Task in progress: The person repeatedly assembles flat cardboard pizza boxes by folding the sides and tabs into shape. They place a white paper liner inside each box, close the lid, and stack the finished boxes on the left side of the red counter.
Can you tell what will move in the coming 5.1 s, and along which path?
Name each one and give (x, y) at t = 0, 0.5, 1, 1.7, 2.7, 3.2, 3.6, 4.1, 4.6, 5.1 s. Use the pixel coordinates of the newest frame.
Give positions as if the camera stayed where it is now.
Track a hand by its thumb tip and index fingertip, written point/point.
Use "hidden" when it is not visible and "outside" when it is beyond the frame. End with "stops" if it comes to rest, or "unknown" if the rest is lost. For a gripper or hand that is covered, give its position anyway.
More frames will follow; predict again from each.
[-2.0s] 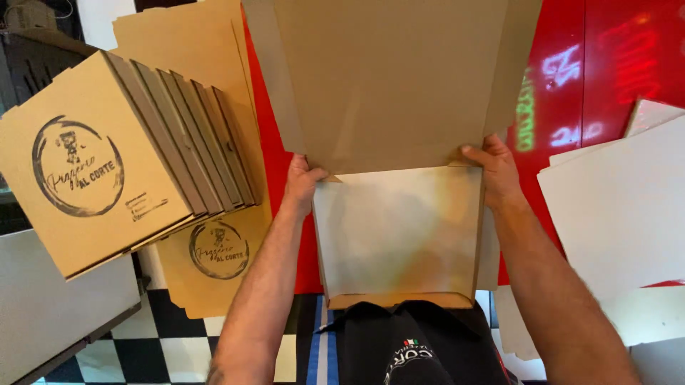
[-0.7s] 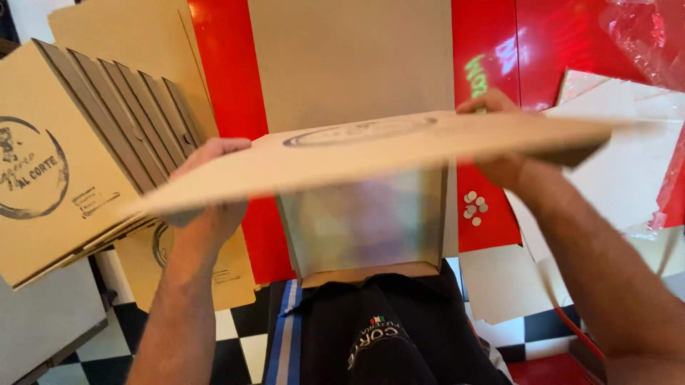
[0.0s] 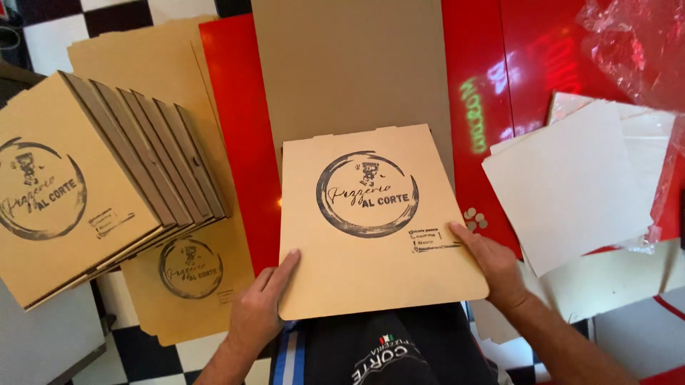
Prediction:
brown cardboard pizza box: (375, 222) (364, 214) (360, 191) (347, 208) (166, 254) stops
brown cardboard pizza box: (351, 70) (351, 70) (351, 70) (351, 70) (351, 70) (351, 70) (377, 107) (362, 98) (364, 118) (357, 133)
left hand: (290, 288)/(294, 248) (322, 315)/(311, 244) (308, 263)/(307, 228) (294, 249)/(279, 226) (57, 256)/(34, 256) unknown
right hand: (453, 261)/(451, 226) (434, 296)/(438, 221) (433, 253)/(429, 223) (432, 216)/(424, 216) (360, 243)/(359, 229) (368, 301)/(361, 288) (420, 263)/(414, 252) (432, 182)/(455, 159) (454, 173)/(456, 161) (429, 194)/(435, 164)

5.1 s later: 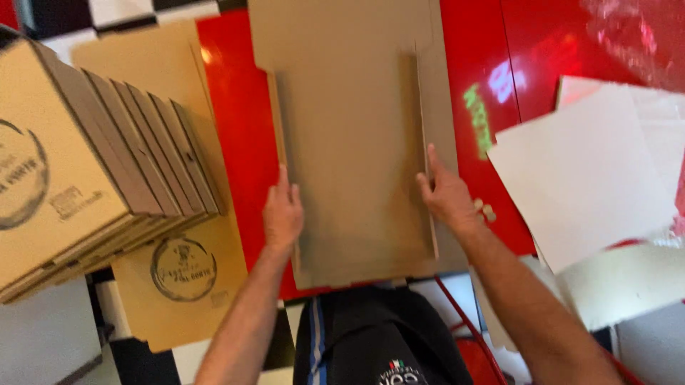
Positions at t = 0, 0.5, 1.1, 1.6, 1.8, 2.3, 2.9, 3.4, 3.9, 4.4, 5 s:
brown cardboard pizza box: (351, 123) (359, 141) (365, 155) (361, 157) (360, 160) (360, 149) (357, 148) (358, 147) (353, 144) (340, 119) (331, 98)
white paper liner: (576, 176) (576, 176) (576, 176) (576, 176) (576, 176) (576, 176) (576, 176) (576, 176) (576, 176) (576, 176) (562, 161)
left hand: (294, 196)/(279, 170) (269, 226)/(285, 215) (300, 235)/(312, 226) (317, 276)/(314, 231) (314, 271)/(315, 230) (306, 230)/(304, 213) (325, 239)/(330, 224) (318, 244)/(324, 238) (315, 242)/(321, 236) (325, 253)/(325, 238) (395, 260)/(390, 241)
right hand: (425, 181)/(430, 150) (447, 208)/(436, 200) (450, 221)/(431, 213) (444, 237)/(423, 220) (442, 262)/(422, 220) (429, 220)/(429, 200) (406, 229)/(402, 217) (407, 232)/(410, 225) (375, 238)/(373, 233) (479, 195)/(488, 199) (495, 193)/(495, 183)

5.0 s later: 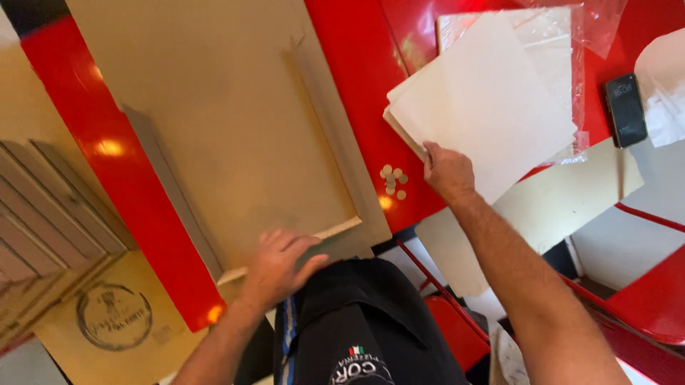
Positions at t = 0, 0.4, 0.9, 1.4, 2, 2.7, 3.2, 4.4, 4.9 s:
white paper liner: (482, 107) (500, 114) (486, 115) (495, 120) (499, 121) (544, 170) (292, 152) (263, 171) (259, 182)
left hand: (325, 257)/(316, 240) (422, 179)/(441, 153) (483, 207)/(494, 195) (483, 210)/(493, 197) (494, 205)/(494, 201) (510, 222)/(524, 214) (357, 262)/(367, 247) (267, 183)/(253, 150) (191, 140)/(162, 123)
right hand: (427, 157)/(425, 146) (434, 168)/(434, 160) (489, 208)/(483, 206) (497, 206)/(484, 205) (495, 208)/(485, 209) (499, 154)/(466, 147) (404, 143)/(358, 143) (337, 145)/(342, 142) (319, 87)/(330, 60)

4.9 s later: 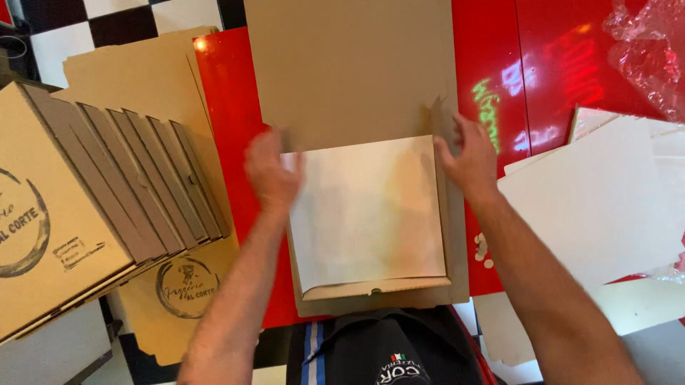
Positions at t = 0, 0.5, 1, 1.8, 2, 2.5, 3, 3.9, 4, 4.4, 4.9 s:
brown cardboard pizza box: (359, 128) (359, 117) (355, 117) (358, 132) (358, 150) (347, 169) (370, 257) (374, 277) (368, 260) stops
left hand: (305, 156)/(285, 134) (295, 131)/(300, 158) (263, 91)/(239, 77) (269, 130)/(274, 130) (280, 162)/(285, 150) (299, 176)/(295, 161) (262, 175)/(260, 162) (269, 316)/(269, 284) (270, 324)/(270, 285) (303, 354)/(286, 273) (326, 333)/(308, 274)
right hand: (436, 146)/(454, 125) (413, 130)/(426, 135) (426, 71)/(446, 57) (440, 108)/(429, 109) (437, 146)/(434, 128) (427, 153)/(432, 133) (458, 158)/(452, 142) (460, 275)/(459, 233) (462, 292)/(458, 248) (446, 355)/(447, 252) (428, 325)/(435, 257)

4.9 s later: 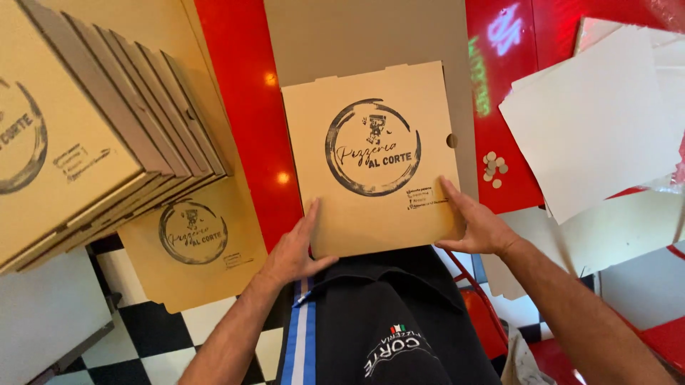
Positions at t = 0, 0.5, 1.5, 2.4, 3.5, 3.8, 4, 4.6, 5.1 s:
brown cardboard pizza box: (375, 163) (369, 139) (169, 90) (38, 123) stops
brown cardboard pizza box: (364, 37) (364, 37) (364, 37) (364, 37) (380, 83) (353, 78) (366, 101) (373, 116) (371, 119)
left hand: (335, 259)/(314, 198) (322, 228)/(319, 204) (121, 202)/(112, 179) (213, 192)/(206, 173) (299, 161)/(284, 127) (298, 164)/(284, 129) (295, 165)/(289, 141) (284, 196)/(298, 184) (302, 200)/(315, 189)
right hand: (438, 246)/(444, 175) (431, 219)/(428, 197) (312, 130)/(305, 117) (331, 129)/(342, 114) (467, 139)/(462, 117) (427, 142)/(437, 110) (449, 161)/(441, 128) (461, 178)/(452, 168) (453, 186)/(438, 177)

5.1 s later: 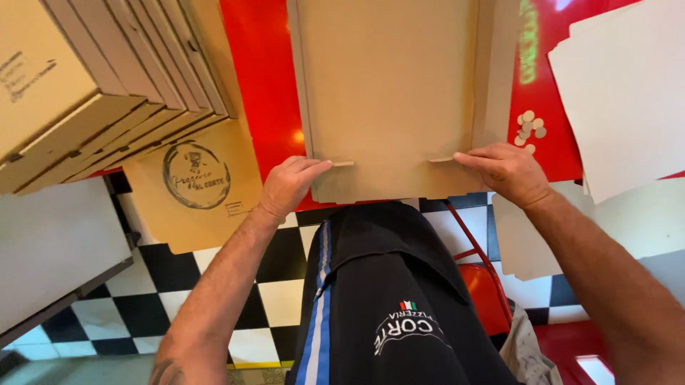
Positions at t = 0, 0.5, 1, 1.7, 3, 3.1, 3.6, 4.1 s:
brown cardboard pizza box: (387, 88) (391, 89) (388, 82) (383, 76) (381, 70) (384, 72) (378, 30) outside
left hand: (311, 175)/(325, 163) (334, 212)/(335, 167) (323, 180)/(331, 164) (345, 173)/(348, 159) (333, 179)/(331, 173) (336, 181)/(335, 174) (327, 183)/(332, 178) (366, 190)/(364, 167)
right hand: (473, 166)/(458, 157) (465, 197)/(457, 157) (470, 173)/(457, 157) (458, 156)/(461, 144) (415, 176)/(426, 163) (397, 179)/(400, 161) (517, 126)/(515, 128) (538, 144)/(553, 130)

